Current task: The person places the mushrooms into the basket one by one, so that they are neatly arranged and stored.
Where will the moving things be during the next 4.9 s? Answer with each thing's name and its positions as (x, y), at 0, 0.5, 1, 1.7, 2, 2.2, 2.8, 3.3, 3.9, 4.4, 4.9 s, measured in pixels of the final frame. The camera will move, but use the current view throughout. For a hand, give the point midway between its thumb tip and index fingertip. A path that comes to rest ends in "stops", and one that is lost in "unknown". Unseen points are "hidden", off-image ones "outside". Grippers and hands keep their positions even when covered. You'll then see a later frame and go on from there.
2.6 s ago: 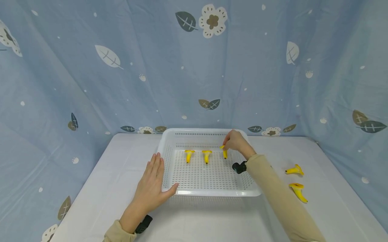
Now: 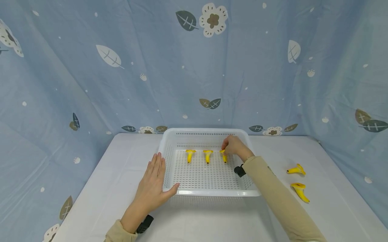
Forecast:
yellow mushroom: (297, 170) (297, 170) (297, 170) (297, 170) (297, 170) (297, 170) (297, 170) (297, 170) (296, 171) (297, 170) (297, 162)
right hand: (223, 153) (225, 149) (228, 140) (265, 129) (290, 137) (300, 143) (309, 154) (302, 164) (300, 169) (303, 168) (303, 159)

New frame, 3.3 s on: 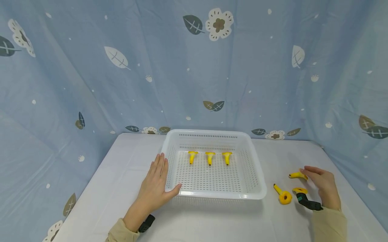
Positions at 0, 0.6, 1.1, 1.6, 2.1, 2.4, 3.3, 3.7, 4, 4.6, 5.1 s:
yellow mushroom: (298, 175) (299, 175) (299, 173) (300, 165) (297, 157) (292, 154) (271, 150) (259, 144) (249, 142) (223, 139) (205, 145)
right hand: (305, 169) (303, 173) (305, 172) (306, 163) (302, 155) (297, 151) (276, 147) (262, 142) (251, 137) (224, 136) (204, 142)

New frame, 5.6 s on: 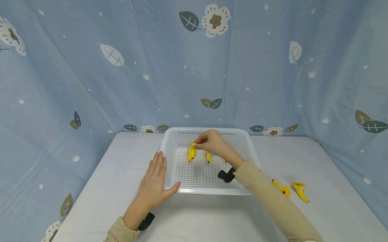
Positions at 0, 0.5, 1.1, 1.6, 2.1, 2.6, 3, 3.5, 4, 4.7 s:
yellow mushroom: (193, 151) (190, 157) (189, 164) (188, 169) stops
right hand: (192, 148) (188, 155) (187, 161) (188, 167) (189, 169) (189, 170) (189, 164) (203, 149) (241, 136) (292, 138)

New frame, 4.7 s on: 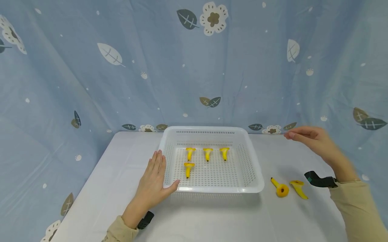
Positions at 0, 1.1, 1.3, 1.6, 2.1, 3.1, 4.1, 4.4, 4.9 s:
yellow mushroom: (298, 189) (298, 189) (298, 189) (298, 189) (300, 189) (296, 180) (286, 161) (282, 157) (267, 151)
right hand: (290, 136) (296, 182) (295, 185) (296, 186) (295, 186) (292, 176) (284, 156) (280, 151) (266, 145)

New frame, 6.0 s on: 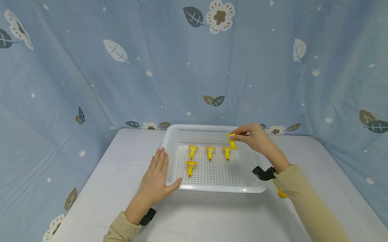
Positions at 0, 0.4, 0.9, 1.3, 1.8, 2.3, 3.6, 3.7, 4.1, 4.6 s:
yellow mushroom: (232, 141) (223, 145) (216, 152) (213, 155) (211, 159) (211, 166) (211, 169) stops
right hand: (230, 138) (219, 142) (212, 149) (210, 153) (208, 157) (210, 165) (211, 168) (211, 168) (213, 166) (220, 154)

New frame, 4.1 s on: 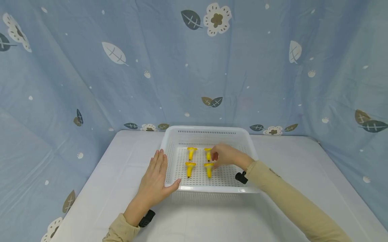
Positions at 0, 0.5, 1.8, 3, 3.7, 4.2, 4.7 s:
yellow mushroom: hidden (281, 192) (281, 192) (279, 187) (280, 181) stops
right hand: (211, 167) (218, 155) (284, 166) (281, 194) (284, 185) (283, 182) (285, 180)

